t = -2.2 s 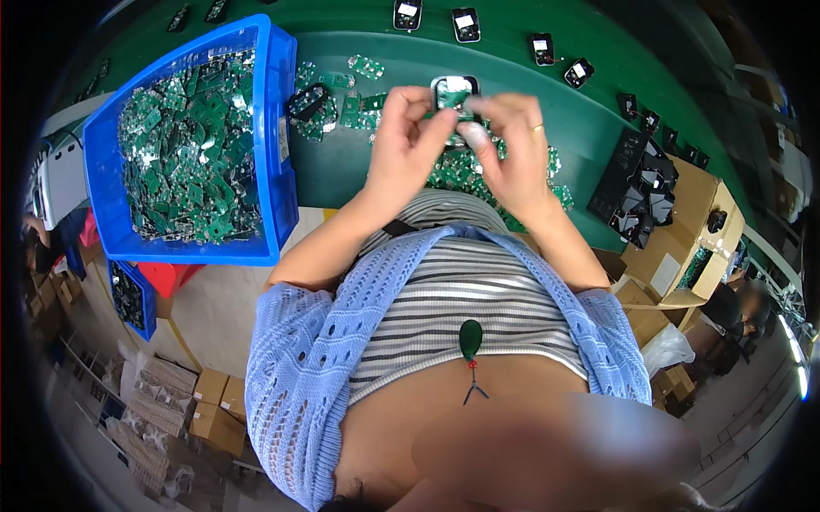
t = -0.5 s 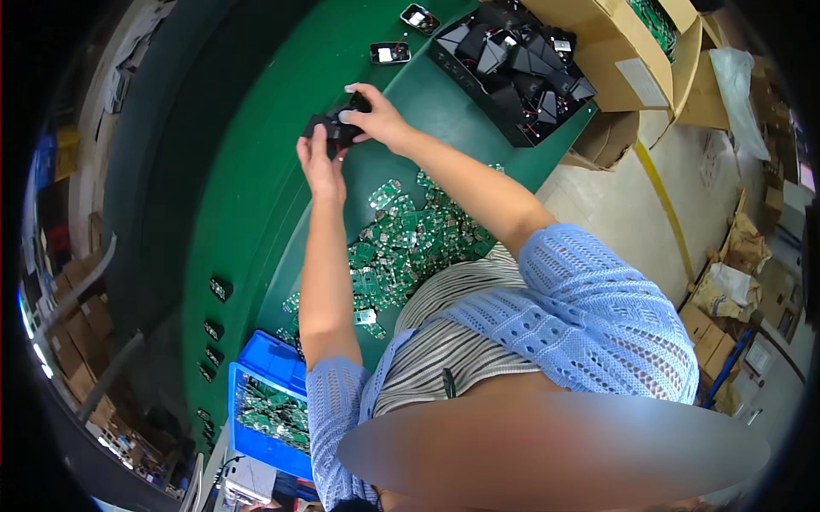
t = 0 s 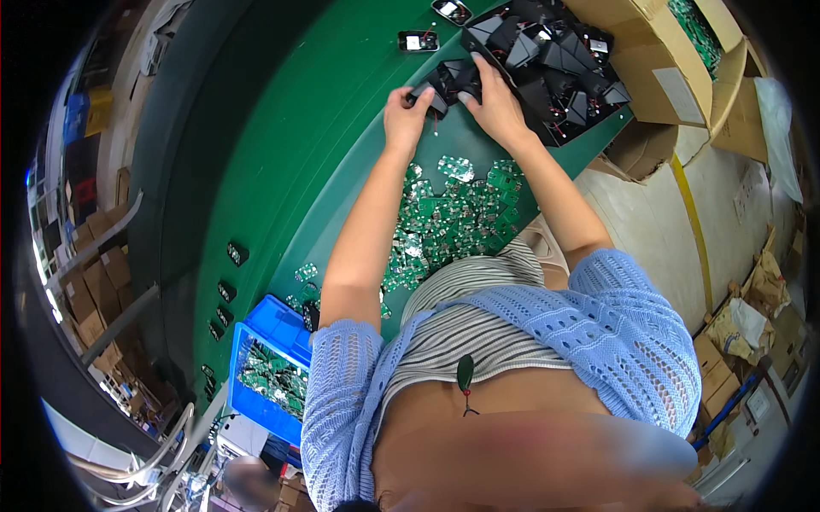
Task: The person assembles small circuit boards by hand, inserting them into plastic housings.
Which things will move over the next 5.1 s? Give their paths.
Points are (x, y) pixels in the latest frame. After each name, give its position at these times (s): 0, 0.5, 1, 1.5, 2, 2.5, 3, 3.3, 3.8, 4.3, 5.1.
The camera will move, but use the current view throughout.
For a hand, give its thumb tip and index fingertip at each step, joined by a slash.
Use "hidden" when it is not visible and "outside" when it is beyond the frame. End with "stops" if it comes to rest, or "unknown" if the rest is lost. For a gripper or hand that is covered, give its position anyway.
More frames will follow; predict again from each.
black plastic housing: (427, 100) (434, 122) stops
black plastic housing: (418, 41) (426, 48) (414, 170) (439, 208) (441, 187) (425, 164) (428, 164) (424, 180) (423, 182) (452, 171) (413, 164)
small green circuit board: hidden hidden hidden (448, 151) (396, 267) (407, 280) (392, 282) (395, 273) (364, 274) (375, 273) (366, 323)
left hand: (431, 88)/(416, 88) (414, 55)/(395, 32) (410, 187)/(389, 158) (412, 287)/(405, 256) (388, 298)/(377, 289) (362, 299)/(359, 288) (361, 312)/(357, 298) (368, 308)/(364, 293) (378, 300)/(365, 289) (392, 298)/(376, 289) (360, 289)/(343, 286)
right hand: (462, 94)/(478, 53) (479, 103)/(483, 68) (466, 179)/(472, 150) (448, 154)/(444, 140) (397, 266)/(381, 256) (407, 282)/(395, 269) (392, 279)/(381, 262) (393, 280)/(383, 258) (387, 286)/(370, 257) (382, 273)/(377, 263) (373, 319)/(367, 292)

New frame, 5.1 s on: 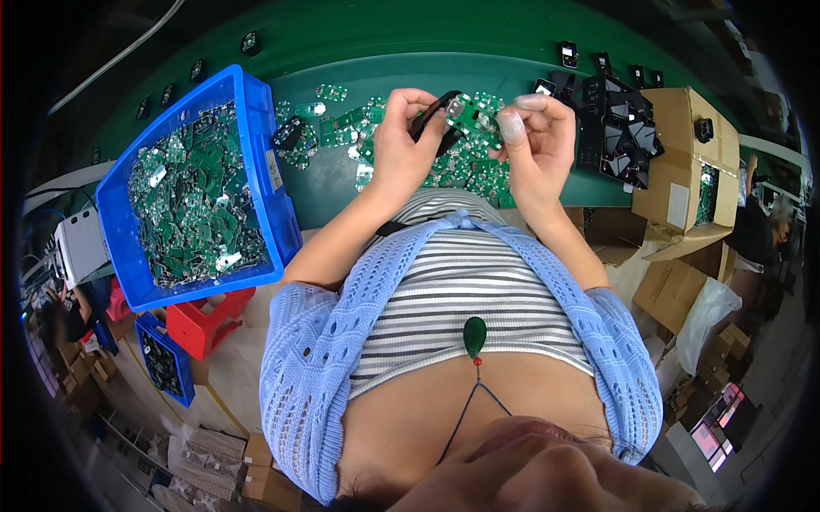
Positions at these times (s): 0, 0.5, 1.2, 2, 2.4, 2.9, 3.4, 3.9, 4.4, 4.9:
black plastic housing: (436, 123) (451, 132) (454, 128) (510, 107) (527, 117) (535, 164) (525, 147) (533, 140) (531, 142) (524, 148)
small green circuit board: (475, 120) (470, 114) (463, 110) (515, 116) (542, 121) (550, 148) (553, 142) (550, 129) (549, 130) (548, 136)
left hand: (439, 114)/(430, 99) (455, 121)/(440, 103) (451, 122)/(452, 78) (521, 117)/(523, 101) (529, 118)/(527, 111) (549, 152)/(547, 126) (540, 151)/(545, 105) (550, 155)/(557, 144) (554, 149)/(550, 135) (546, 147)/(548, 107)
right hand: (505, 117)/(524, 97) (493, 111)/(514, 101) (477, 118)/(476, 110) (537, 131)/(545, 118) (549, 144)/(554, 121) (563, 150)/(568, 143) (575, 167)/(585, 162) (568, 151)/(577, 143) (560, 153)/(569, 141) (562, 158)/(575, 151)

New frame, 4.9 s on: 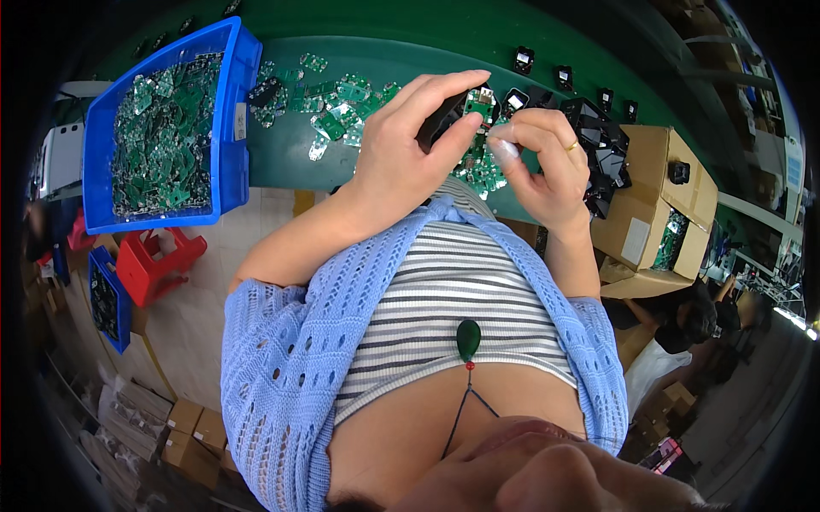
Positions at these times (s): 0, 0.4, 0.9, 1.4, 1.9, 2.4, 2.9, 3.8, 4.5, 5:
black plastic housing: (451, 118) (453, 120) (449, 123) (449, 114) (445, 94) (453, 114) (468, 109) (441, 75) (404, 12) (404, 12)
black plastic housing: (523, 60) (523, 60) (523, 60) (523, 60) (523, 60) (523, 60) (523, 60) (523, 60) (488, 58) (404, 67)
small green circuit board: (479, 111) (482, 108) (484, 107) (479, 105) (466, 97) (447, 124) (472, 107) (441, 74) (405, 11) (405, 11)
left hand: (475, 121)/(483, 82) (476, 117)/(488, 75) (471, 115)/(482, 82) (464, 106)/(473, 78) (451, 83)/(454, 57) (451, 120)/(452, 92) (455, 102)/(455, 83) (440, 64)/(435, 61) (490, 56)/(487, 37) (406, 61)/(406, 54)
right hand: (493, 138)/(505, 129) (492, 139)/(502, 127) (488, 143)/(488, 129) (479, 127)/(487, 91) (476, 119)/(500, 87) (463, 150)/(463, 133) (485, 113)/(492, 106) (455, 74)/(466, 60) (497, 71)/(498, 69) (457, 94)/(465, 76)

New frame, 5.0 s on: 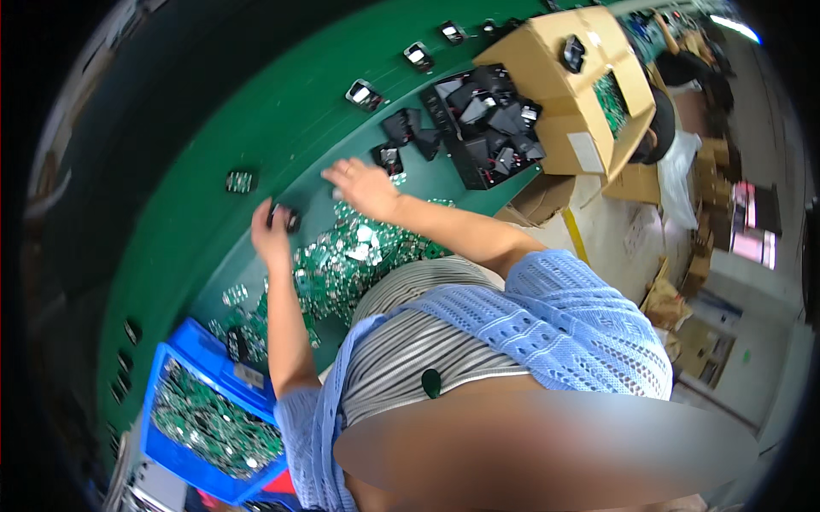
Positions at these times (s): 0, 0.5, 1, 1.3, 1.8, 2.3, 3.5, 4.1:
black plastic housing: (284, 219) (323, 265) (385, 293) (393, 308) (378, 290) (386, 303) (387, 322) (393, 314)
small green circuit board: (350, 195) (340, 193) (391, 242) (395, 262) (391, 301) stops
left hand: (279, 208)/(272, 201) (318, 267)/(310, 254) (377, 287)/(363, 272) (389, 301)/(372, 288) (370, 289)/(354, 286) (381, 296)/(362, 291) (366, 305)/(389, 293) (373, 298)/(390, 288)
right hand: (340, 193)/(328, 174) (341, 204)/(331, 183) (387, 249)/(379, 236) (402, 259)/(387, 253) (428, 317)/(429, 284) (425, 304)/(427, 269) (414, 312)/(401, 312) (410, 325)/(404, 320)

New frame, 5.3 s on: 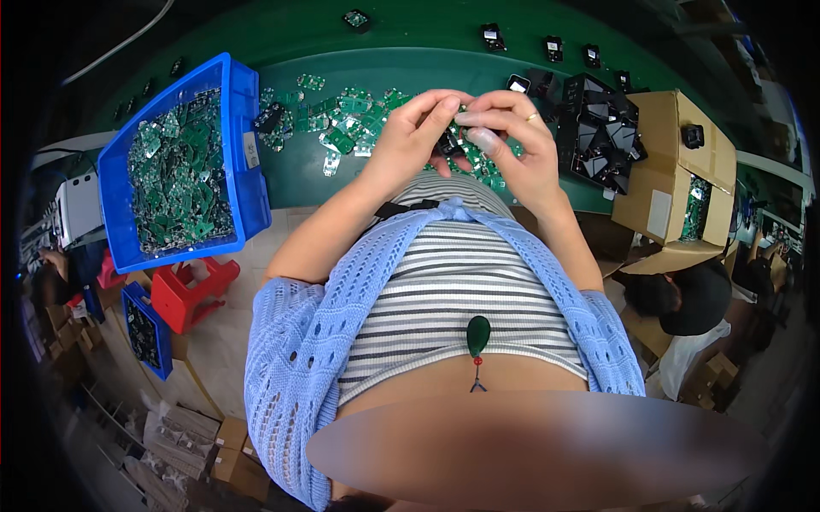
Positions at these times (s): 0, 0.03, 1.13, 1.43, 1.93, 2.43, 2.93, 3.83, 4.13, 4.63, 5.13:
black plastic housing: (450, 138) (450, 138) (440, 145) (444, 120) (445, 132) (442, 130) (438, 107) stops
small green circuit board: (461, 128) (461, 128) (453, 130) (458, 126) (457, 136) (465, 142) (458, 126) (460, 100) (464, 102) (467, 99) (470, 97)
left hand: (454, 97)/(472, 102) (454, 97)/(472, 103) (449, 104)/(467, 119) (436, 92)/(456, 94) (450, 109)/(464, 105) (456, 117)/(468, 110) (454, 120)/(456, 107) (458, 115)/(460, 73) (452, 116)/(460, 77) (456, 114)/(463, 75) (462, 112)/(468, 72)
right hand: (474, 139)/(466, 118) (473, 140)/(464, 120) (467, 167)/(449, 152) (480, 149)/(480, 118) (476, 150)/(462, 135) (473, 128)/(468, 119) (468, 122)/(467, 116) (486, 116)/(496, 105) (485, 125)/(493, 112) (487, 122)/(491, 109) (485, 112)/(488, 96)

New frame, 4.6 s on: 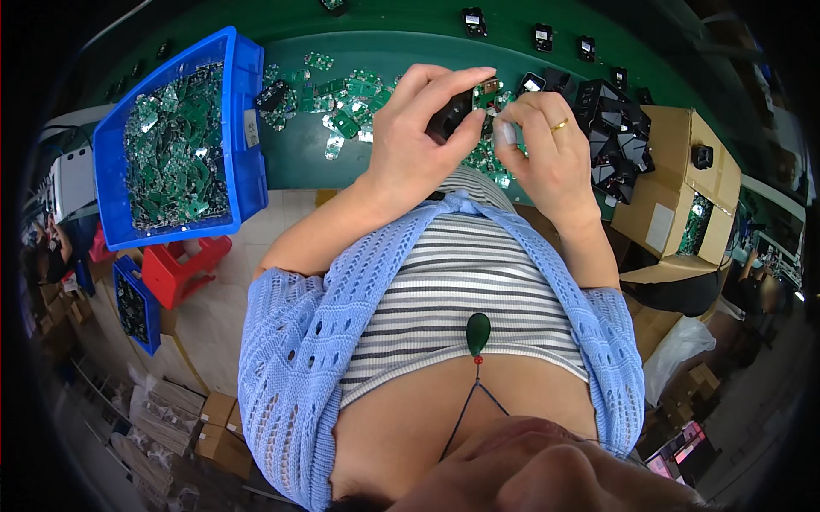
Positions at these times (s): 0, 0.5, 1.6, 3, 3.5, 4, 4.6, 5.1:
black plastic housing: (452, 114) (457, 110) (462, 104) (410, 60) (390, 22) outside stops
black plastic housing: (473, 22) (473, 22) (473, 22) (473, 22) (451, 33) (421, 34) (442, 122) (452, 113)
small green circuit board: (487, 99) (486, 94) (460, 111) (406, 48) hidden hidden outside outside
small green circuit board: hidden hidden hidden hidden hidden hidden (471, 98) (506, 103)
left hand: (474, 113)/(487, 74) (480, 111)/(493, 72) (459, 100)/(472, 78) (409, 48)/(414, 45) outside (417, 32)/(406, 22) (442, 123)/(442, 108) (450, 111)/(443, 104)
right hand: (505, 124)/(512, 112) (503, 113)/(510, 99) (490, 118)/(503, 101) (471, 61)/(481, 45) (453, 41)/(469, 32) (473, 73)/(481, 56) (465, 100)/(458, 79) (527, 98)/(523, 89)

